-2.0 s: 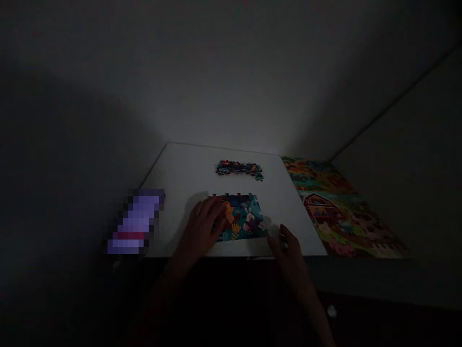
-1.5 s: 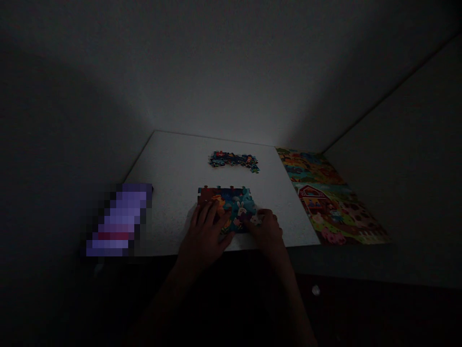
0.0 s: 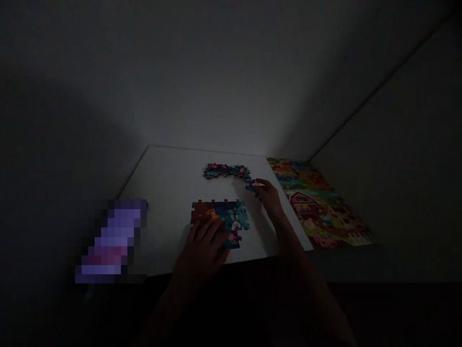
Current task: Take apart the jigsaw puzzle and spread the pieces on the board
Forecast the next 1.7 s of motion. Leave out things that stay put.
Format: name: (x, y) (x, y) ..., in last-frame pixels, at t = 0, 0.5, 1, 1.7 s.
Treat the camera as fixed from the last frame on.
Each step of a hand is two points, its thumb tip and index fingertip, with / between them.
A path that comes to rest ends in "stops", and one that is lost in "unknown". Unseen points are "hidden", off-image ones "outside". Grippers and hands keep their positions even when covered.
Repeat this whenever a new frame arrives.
dark teal corner puzzle piece: (252, 187) (247, 171) (243, 171) (239, 173)
right hand: (252, 186)/(253, 182) (244, 169)/(243, 165) (241, 169)/(241, 165) (234, 174)/(237, 166)

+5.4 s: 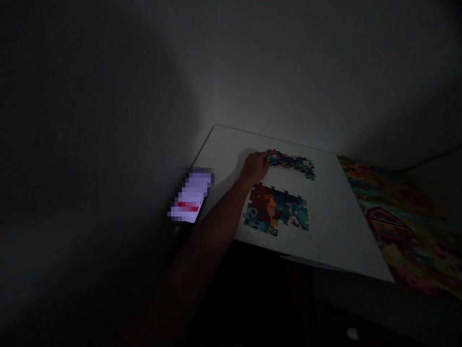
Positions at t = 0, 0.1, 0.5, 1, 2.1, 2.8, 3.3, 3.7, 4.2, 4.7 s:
teal edge puzzle piece: (300, 202) (300, 202) (300, 202) (306, 199) (308, 191) (317, 165) (317, 165) hidden hidden hidden
dark blue puzzle piece: (287, 198) (287, 198) (287, 198) (287, 198) (287, 198) (287, 198) (287, 198) (287, 191) (299, 176) (321, 167)
blue and orange puzzle piece: (273, 194) (273, 194) hidden hidden hidden hidden hidden (272, 188) (272, 179) (275, 168)
dark red puzzle piece: (258, 191) (258, 191) hidden hidden hidden hidden hidden hidden (262, 185) (270, 178)
left hand: (266, 161)/(269, 154) (266, 160)/(269, 153) (279, 186)/(278, 187) (284, 190)/(279, 189) (284, 190)/(278, 189) (281, 185)/(276, 185) (280, 181)/(282, 183) (277, 176)/(281, 177) (279, 170)/(280, 170) unknown

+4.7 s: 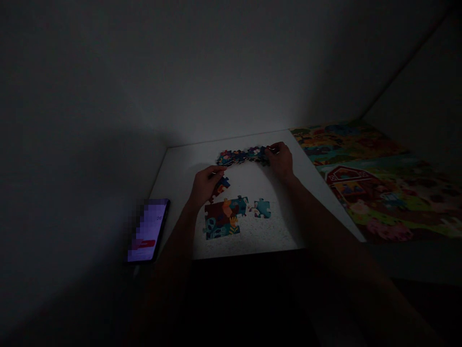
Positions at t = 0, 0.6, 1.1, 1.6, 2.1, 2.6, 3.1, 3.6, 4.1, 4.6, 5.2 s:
blue and orange puzzle piece: (224, 172) (223, 159) (232, 155) (225, 149) (220, 158) (214, 168) stops
dark red puzzle piece: (219, 185) (224, 174) (232, 168) (252, 151) (267, 147) (260, 151) hidden hidden hidden hidden hidden
light teal rabbit puzzle piece: (262, 208) (262, 208) (262, 208) (262, 208) (262, 208) (262, 208) (262, 206) (268, 205) (265, 165) (257, 155) (262, 151)
orange puzzle piece: (227, 207) (227, 207) (227, 207) (227, 207) (227, 207) (227, 207) (227, 207) (227, 207) (227, 207) (219, 204) (224, 192)
right hand: (266, 150)/(270, 149) (228, 172)/(231, 174) (233, 167)/(228, 170) (249, 151)/(250, 153) (266, 147)/(269, 140) (260, 148)/(262, 147) (257, 215)/(259, 196) (261, 212)/(267, 195) (258, 168)/(267, 158) (247, 162)/(248, 156) (225, 193)/(225, 192)

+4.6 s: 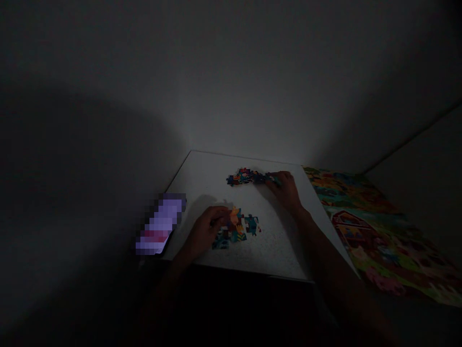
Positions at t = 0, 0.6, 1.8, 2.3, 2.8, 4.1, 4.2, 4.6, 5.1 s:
orange puzzle piece: (235, 215) (239, 205) (252, 194) (256, 191) (282, 176) stops
reddish brown puzzle piece: (224, 220) (223, 215) (235, 216) (249, 177) (255, 172) (255, 174) (255, 174) hidden hidden
teal leaf corner puzzle piece: (220, 240) (220, 240) (220, 240) (220, 240) (220, 240) (220, 240) (221, 241) (253, 170) hidden
teal patterned puzzle piece: (252, 225) (252, 225) (252, 225) (252, 225) (252, 225) (252, 222) (255, 222) (260, 220) (271, 213)
yellow striped puzzle piece: (238, 234) (238, 234) (238, 234) (238, 234) (238, 234) (238, 234) (238, 234) (238, 234) (252, 213)
left hand: (223, 219)/(227, 211) (223, 214)/(221, 206) (235, 212)/(233, 211) (250, 176)/(249, 174) (254, 171)/(254, 170) (217, 246)/(220, 236) (219, 244)/(221, 235) (255, 174)/(256, 172) (253, 201)/(256, 196)
right hand: (266, 183)/(268, 178) (242, 206)/(241, 205) (254, 195)/(249, 188) (255, 195)/(252, 190) (279, 179)/(278, 173) (246, 230)/(251, 212) (248, 232)/(253, 216) (254, 229)/(261, 217) (272, 214)/(275, 208)

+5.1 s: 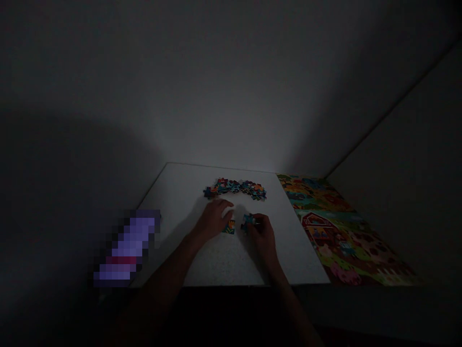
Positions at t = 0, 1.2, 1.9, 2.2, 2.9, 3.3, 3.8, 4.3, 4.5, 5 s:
teal patterned puzzle piece: (248, 223) (250, 189) hidden hidden hidden hidden hidden hidden hidden hidden
left hand: (230, 212)/(233, 207) (230, 225)/(230, 217) (240, 201)/(238, 192) (244, 227)/(244, 215) (247, 205)/(251, 199) (232, 222)/(228, 200) (251, 238)/(248, 217) (251, 207)/(248, 196) (244, 194)/(243, 186) (216, 196)/(211, 184)
right hand: (248, 224)/(251, 218) (251, 185)/(255, 183) (246, 187)/(249, 182) (230, 185)/(235, 178) (242, 212)/(245, 197) (252, 198)/(254, 191) (243, 203)/(247, 193) unknown

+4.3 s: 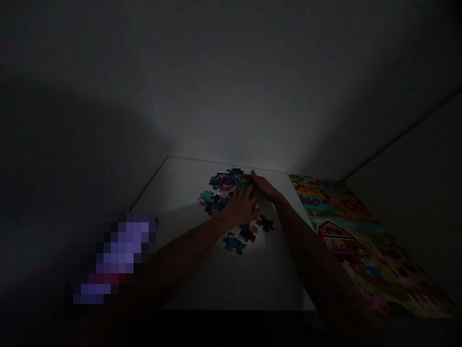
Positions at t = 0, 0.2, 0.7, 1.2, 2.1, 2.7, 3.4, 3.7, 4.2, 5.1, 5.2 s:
navy corner puzzle piece: hidden hidden hidden hidden (232, 221) (232, 221) (232, 221) (232, 221) (233, 227) (227, 242) (228, 244)
red and blue puzzle piece: hidden hidden hidden hidden hidden hidden (256, 200) (256, 200) (259, 200) (269, 195) (268, 195)
left hand: (260, 212)/(257, 198) (253, 196)/(252, 186) (221, 197)/(216, 182) (256, 238)/(248, 216) (227, 198)/(221, 186) (215, 221)/(209, 203) (233, 210)/(230, 197) (229, 210)/(234, 204) (236, 232)/(237, 212) (226, 250)/(227, 234) (227, 252)/(229, 236)

